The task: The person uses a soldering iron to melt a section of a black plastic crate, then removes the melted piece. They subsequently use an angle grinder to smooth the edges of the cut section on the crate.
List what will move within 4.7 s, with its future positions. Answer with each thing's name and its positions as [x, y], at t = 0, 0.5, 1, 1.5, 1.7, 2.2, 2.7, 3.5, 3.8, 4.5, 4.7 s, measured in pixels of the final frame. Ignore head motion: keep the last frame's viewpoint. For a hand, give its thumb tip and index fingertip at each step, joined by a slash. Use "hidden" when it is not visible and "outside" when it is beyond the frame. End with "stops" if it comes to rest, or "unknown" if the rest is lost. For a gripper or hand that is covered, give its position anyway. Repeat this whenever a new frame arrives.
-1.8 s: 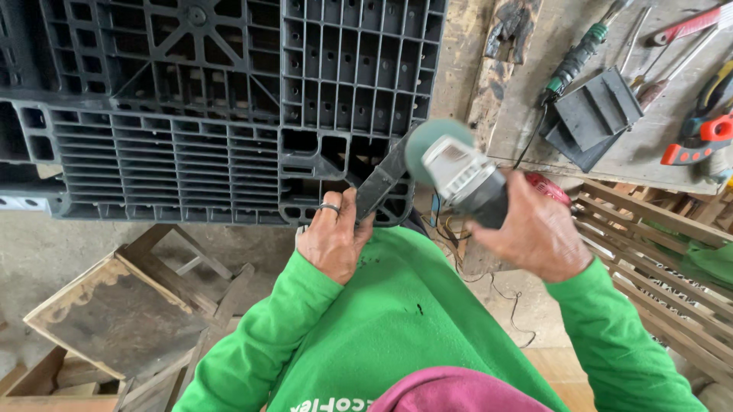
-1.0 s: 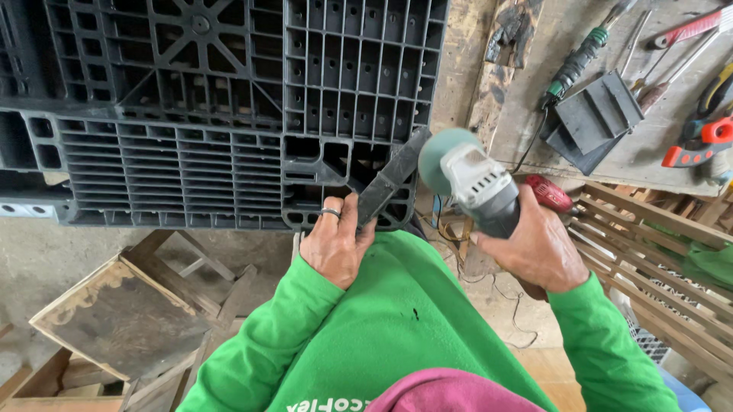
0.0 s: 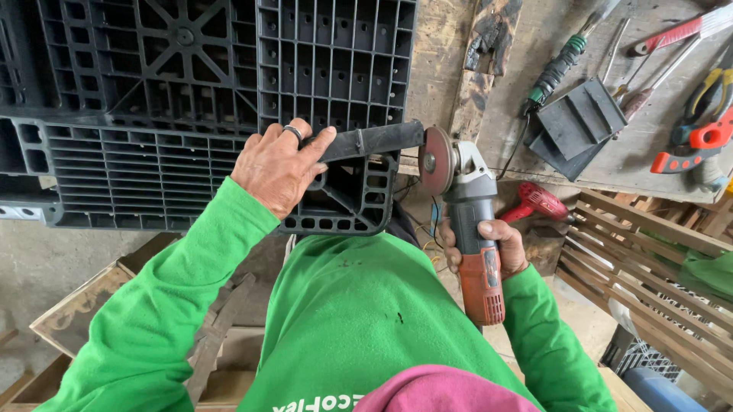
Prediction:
angle grinder: [471, 217] [470, 210] [471, 210] [448, 221] [446, 223] [434, 228] [427, 227] [428, 219] stops
black plastic strip: [359, 142] [359, 143] [369, 155] [381, 157] [383, 162] [388, 147] [394, 140] stops
left hand: [320, 171]/[329, 133] [322, 171]/[330, 134] [338, 198]/[323, 160] [365, 206]/[348, 173] [351, 203]/[354, 185] [352, 189]/[348, 197] [356, 188]/[350, 193] stops
right hand: [486, 226]/[446, 212] [485, 219]/[446, 208] [452, 239]/[462, 202] [421, 251]/[447, 206] [417, 248]/[445, 208] [409, 248]/[442, 219] [400, 248]/[437, 222] [398, 236]/[437, 211] stops

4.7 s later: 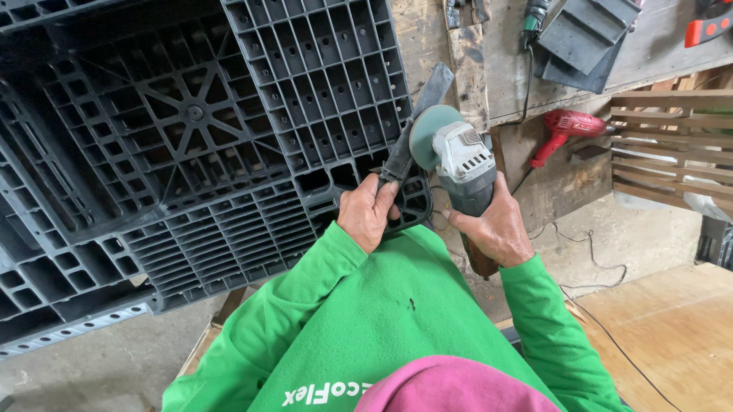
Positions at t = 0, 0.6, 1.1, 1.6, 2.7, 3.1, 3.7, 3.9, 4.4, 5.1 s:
angle grinder: [470, 183] [472, 182] [474, 180] [482, 171] [496, 146] [497, 138] [490, 130] [489, 136] [486, 138] [480, 136]
black plastic strip: [410, 127] [411, 128] [412, 127] [410, 131] [409, 150] [411, 148] [410, 147] [409, 151] [408, 153] [406, 159]
left hand: [395, 184]/[390, 195] [395, 185]/[390, 196] [395, 185]/[391, 195] [394, 185]/[394, 190] [403, 196]/[404, 208] stops
right hand: [448, 211]/[476, 174] [450, 210]/[478, 171] [453, 209]/[482, 170] [464, 202]/[490, 165] [491, 178]/[517, 133] [492, 175]/[517, 127] [485, 173]/[509, 123] [488, 174]/[511, 122] [487, 170]/[509, 115] [483, 174]/[505, 123]

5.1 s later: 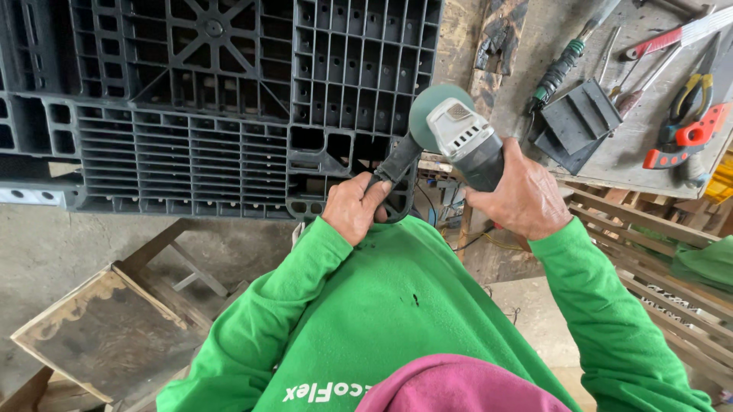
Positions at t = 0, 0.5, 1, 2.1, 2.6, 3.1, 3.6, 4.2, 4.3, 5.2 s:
angle grinder: [476, 157] [478, 156] [499, 161] [492, 150] [500, 181] [490, 183] [489, 191] [477, 186] [478, 196] [482, 170]
black plastic strip: [404, 152] [404, 152] [395, 146] [396, 136] [399, 143] [393, 143] [406, 142] [402, 143] [404, 145] [410, 142]
left hand: [387, 185]/[381, 198] [387, 186]/[381, 199] [363, 156]/[356, 167] [364, 139]/[353, 148] [362, 155]/[354, 166] [365, 157]/[353, 168] [368, 160]/[352, 174] [368, 165]/[353, 178] [368, 165]/[353, 179] [371, 173]/[358, 188]
right hand: [467, 192]/[501, 155] [468, 189]/[503, 151] [490, 195]/[516, 146] [499, 182]/[508, 127] [496, 216]/[520, 178] [483, 218]/[512, 181] [482, 226]/[508, 189] [472, 222]/[497, 187] [472, 226]/[496, 187] [470, 204]/[501, 172]

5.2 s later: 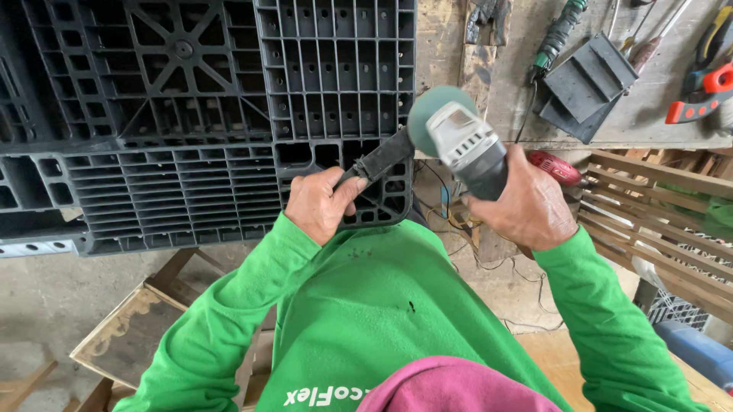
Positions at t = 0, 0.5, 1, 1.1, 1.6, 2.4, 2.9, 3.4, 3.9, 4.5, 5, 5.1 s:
angle grinder: [479, 164] [477, 160] [448, 213] [444, 213] [449, 212] [455, 199] [447, 213] [448, 209] [461, 194] [454, 203] [494, 174] [481, 188]
right hand: [469, 201]/[500, 163] [464, 200]/[499, 165] [436, 241]/[465, 193] [431, 243]/[460, 194] [439, 239]/[468, 198] [442, 222]/[475, 177] [437, 238]/[468, 192] [437, 232]/[468, 188] [446, 217]/[482, 174] [443, 226]/[476, 182] [469, 203]/[511, 170] [465, 215]/[502, 177]

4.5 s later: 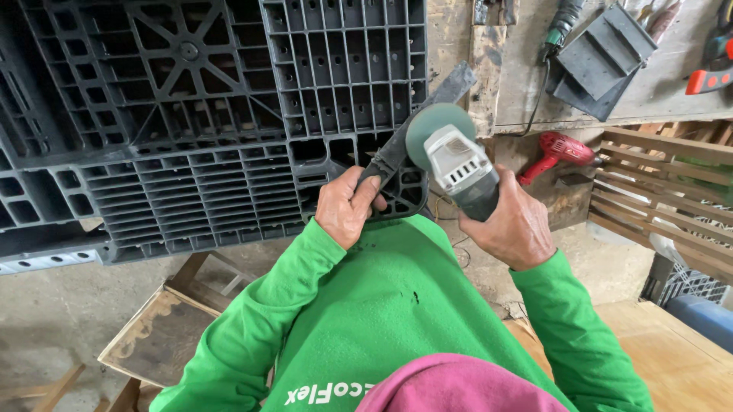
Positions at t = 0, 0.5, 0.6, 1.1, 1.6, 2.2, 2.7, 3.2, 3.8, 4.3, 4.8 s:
angle grinder: [473, 190] [514, 158] [500, 173] [489, 185] [495, 170] [553, 172] [555, 161] [525, 164] [499, 186] [489, 187] [489, 184]
black plastic strip: [410, 128] [415, 128] [414, 128] [414, 127] [410, 134] [365, 142] [385, 134] [407, 151] [403, 175] stops
left hand: [377, 181]/[377, 191] [377, 181]/[379, 192] [377, 181]/[379, 193] [377, 181]/[379, 192] [373, 183]/[375, 194] [330, 177]/[294, 169] [365, 183]/[332, 160] [377, 198]/[369, 183] [384, 217]/[367, 225] [390, 222]/[375, 228] [389, 219]/[376, 225]
right hand: [462, 214]/[494, 167] [489, 189]/[531, 153] [484, 202]/[521, 160] [477, 210]/[511, 175] [482, 204]/[510, 166] [532, 198]/[539, 166] [535, 189]/[542, 151] [504, 196]/[516, 151] [474, 212]/[494, 170] [468, 215]/[488, 173] [467, 211]/[485, 168]

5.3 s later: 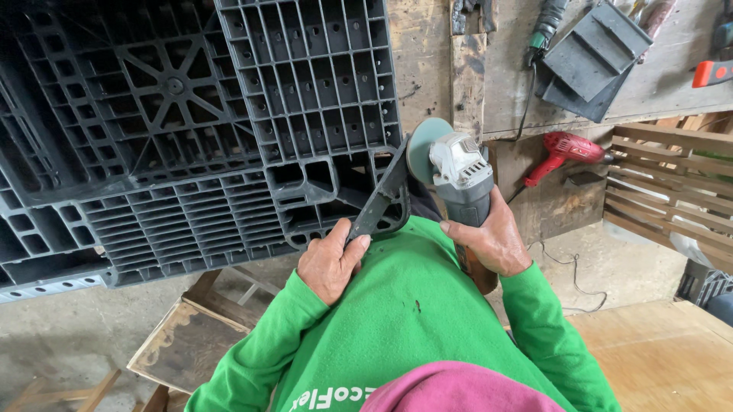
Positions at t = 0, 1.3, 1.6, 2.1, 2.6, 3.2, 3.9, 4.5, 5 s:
angle grinder: [467, 197] [466, 197] [465, 197] [466, 196] [464, 201] [462, 204] [461, 207] [486, 214] [451, 209]
black plastic strip: [379, 195] [379, 194] [380, 193] [380, 192] [380, 193] [378, 192] [378, 194] [382, 194] [362, 201]
left hand: [367, 239]/[356, 244] [367, 239]/[357, 245] [367, 237]/[356, 245] [367, 237]/[357, 245] [367, 238]/[356, 247] [365, 236]/[357, 246] [365, 236]/[356, 245] [364, 236]/[356, 245] [348, 228]/[347, 237]
right hand: [444, 225]/[466, 179] [443, 225]/[464, 180] [443, 225]/[462, 182] [443, 225]/[463, 180] [443, 229]/[463, 183] [442, 231]/[470, 192] [441, 233]/[467, 193] [460, 236]/[491, 200] [436, 240]/[470, 188]

